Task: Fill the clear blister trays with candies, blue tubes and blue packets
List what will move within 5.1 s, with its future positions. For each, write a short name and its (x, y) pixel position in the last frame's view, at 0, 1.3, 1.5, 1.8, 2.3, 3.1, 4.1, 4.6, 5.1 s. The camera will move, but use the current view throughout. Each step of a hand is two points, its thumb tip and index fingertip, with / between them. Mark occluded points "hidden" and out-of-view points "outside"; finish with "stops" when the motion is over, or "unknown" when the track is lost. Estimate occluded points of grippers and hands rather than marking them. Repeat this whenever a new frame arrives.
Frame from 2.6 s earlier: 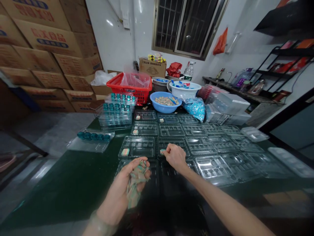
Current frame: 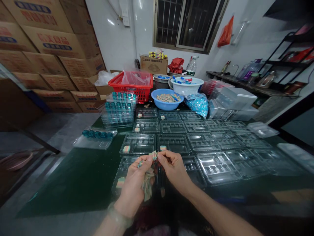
handful of green-and-orange wrapped candies: (148, 182) (141, 204) (142, 204) (142, 203) (137, 203) (136, 205) (161, 172) (174, 156) (172, 146)
small stack of wrapped candies: (155, 155) (169, 179) (169, 179) hidden hidden (168, 180) hidden hidden hidden
left hand: (154, 157)/(153, 160) (151, 177)/(152, 180) (152, 177)/(153, 180) (151, 177)/(153, 179) (146, 177)/(147, 177) (144, 177)/(147, 178) (162, 155)/(165, 157) (175, 146)/(175, 147) (169, 138)/(171, 139)
right hand: (157, 157)/(154, 162) (175, 184)/(170, 183) (176, 186)/(171, 185) (173, 183)/(171, 185) (167, 195)/(165, 195) (171, 184)/(168, 185) (161, 198)/(167, 185) (181, 167)/(177, 162) (186, 145)/(182, 146)

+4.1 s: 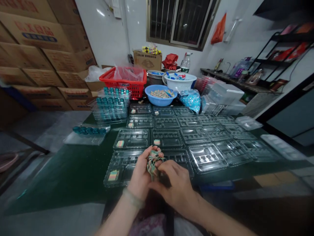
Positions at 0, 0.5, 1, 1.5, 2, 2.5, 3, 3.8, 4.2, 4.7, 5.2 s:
handful of green-and-orange wrapped candies: (154, 163) (166, 147) (164, 139) (168, 142) (169, 145) (169, 144) (173, 144) (173, 147) (175, 146) (171, 145) (170, 144)
small stack of wrapped candies: hidden hidden (173, 136) (177, 129) (174, 139) (175, 136) hidden hidden hidden (179, 137) (184, 135)
left hand: (154, 147)/(157, 148) (167, 139)/(167, 139) (162, 132)/(164, 133) (165, 129)/(168, 132) (172, 132)/(172, 135) (170, 131)/(172, 135) (173, 132)/(176, 135) (174, 134)/(176, 138) (177, 135)/(179, 140) (173, 134)/(177, 138) (173, 135)/(174, 133)
right hand: (153, 184)/(158, 173) (172, 156)/(168, 153) (177, 136)/(173, 138) (182, 131)/(178, 132) (176, 134)/(174, 137) (179, 132)/(179, 133) (179, 130)/(178, 131) (178, 138)/(178, 140) (180, 140)/(179, 137) (183, 138)/(182, 137) (188, 135)/(187, 134)

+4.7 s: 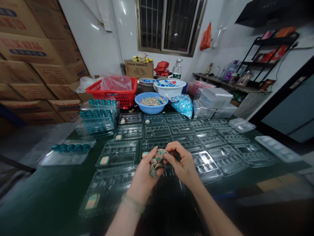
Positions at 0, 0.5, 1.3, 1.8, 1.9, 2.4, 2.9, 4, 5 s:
small stack of wrapped candies: (163, 153) (169, 151) (166, 154) (166, 154) (167, 155) (168, 157) stops
left hand: (158, 149)/(162, 153) (158, 150)/(159, 148) (162, 152)/(162, 150) (163, 153)/(162, 150) (164, 153)/(163, 150) (165, 153)/(165, 152) (165, 153)/(166, 153) (163, 152)/(164, 153) (167, 155)/(164, 153)
right hand: (168, 154)/(167, 153) (173, 151)/(172, 149) (168, 156)/(168, 156) (167, 157)/(166, 155) (168, 157)/(166, 156) (171, 159)/(170, 157) (174, 158)/(170, 156) (175, 162)/(173, 162) (172, 161)/(172, 160)

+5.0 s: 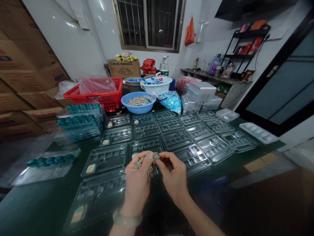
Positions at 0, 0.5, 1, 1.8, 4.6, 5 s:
handful of green-and-orange wrapped candies: (147, 166) (148, 167) (148, 167) (138, 164) (126, 174) (146, 175)
small stack of wrapped candies: (156, 157) (157, 159) (157, 159) (163, 157) (193, 147) (193, 149)
left hand: (152, 154)/(151, 153) (152, 155)/(153, 156) (154, 155)/(154, 157) (139, 152)/(140, 153) (132, 163)/(132, 159) (151, 160)/(150, 161)
right hand: (159, 160)/(158, 159) (159, 162)/(157, 159) (161, 162)/(158, 160) (166, 157)/(167, 155) (197, 149)/(196, 151) (165, 160)/(164, 160)

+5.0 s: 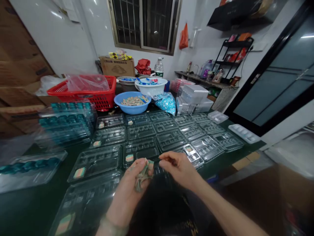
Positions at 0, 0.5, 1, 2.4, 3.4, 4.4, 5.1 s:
handful of green-and-orange wrapped candies: (143, 177) (144, 182) (141, 180) (138, 184) (137, 183) (135, 184) (140, 193)
small stack of wrapped candies: hidden (149, 169) (149, 163) (152, 163) (147, 173) (150, 172) (147, 183)
left hand: (148, 161)/(146, 163) (149, 164)/(150, 168) (144, 163)/(147, 164) (142, 164)/(146, 163) (136, 160)/(145, 163) (152, 180)/(151, 171) (143, 170)/(149, 161)
right hand: (162, 161)/(160, 161) (153, 168)/(154, 172) (153, 165)/(152, 167) (155, 162)/(154, 163) (152, 174)/(150, 174) (156, 174)/(152, 169) (152, 183)/(151, 182)

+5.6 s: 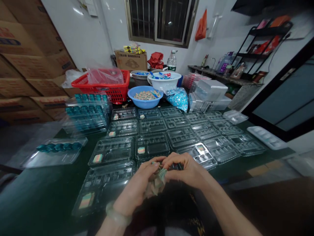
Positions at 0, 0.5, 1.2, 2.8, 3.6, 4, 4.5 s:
handful of green-and-orange wrapped candies: (155, 184) (152, 173) (152, 171) (149, 170) (150, 165) stops
small stack of wrapped candies: (162, 173) (165, 158) (167, 159) (187, 128) stops
left hand: (159, 163)/(163, 159) (160, 157)/(162, 163) (163, 162)/(163, 164) (159, 155)/(158, 158) (146, 147)/(156, 149) stops
right hand: (166, 175)/(164, 172) (167, 163)/(166, 161) (168, 162)/(168, 161) (187, 126)/(189, 127) (160, 153)/(158, 155) (156, 165)/(156, 163) (155, 159)/(156, 161)

